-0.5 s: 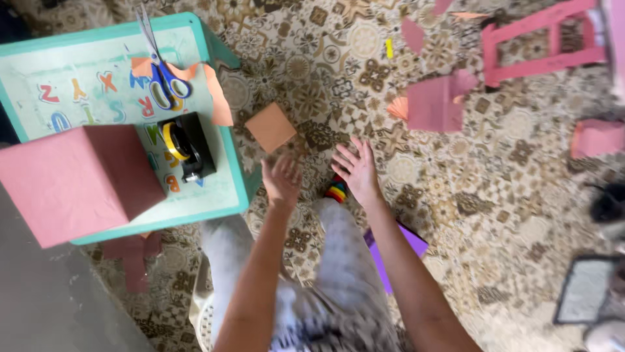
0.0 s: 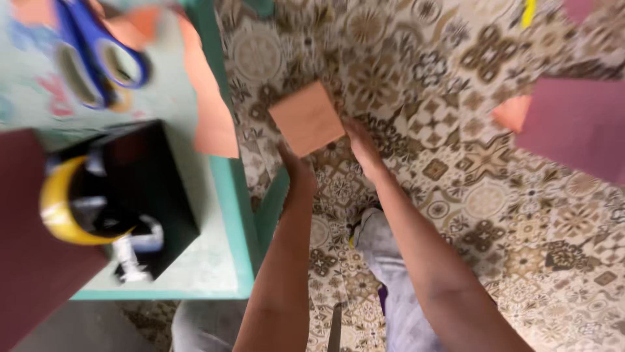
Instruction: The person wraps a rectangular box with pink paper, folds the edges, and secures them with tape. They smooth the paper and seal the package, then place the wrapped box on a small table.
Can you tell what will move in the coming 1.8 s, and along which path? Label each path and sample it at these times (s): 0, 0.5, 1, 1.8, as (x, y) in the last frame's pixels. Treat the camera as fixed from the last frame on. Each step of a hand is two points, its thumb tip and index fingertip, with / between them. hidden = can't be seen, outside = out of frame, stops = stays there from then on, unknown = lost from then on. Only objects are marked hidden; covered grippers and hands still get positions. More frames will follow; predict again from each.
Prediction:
peach paper-wrapped box: (307, 119) (364, 86) (558, 67) (421, 46)
left hand: (281, 146)/(284, 150) (316, 107)/(307, 107) (438, 161)/(419, 122) (313, 129)/(302, 102)
right hand: (346, 126)/(347, 120) (374, 114)/(374, 113) (493, 158)/(489, 148) (373, 143)/(382, 138)

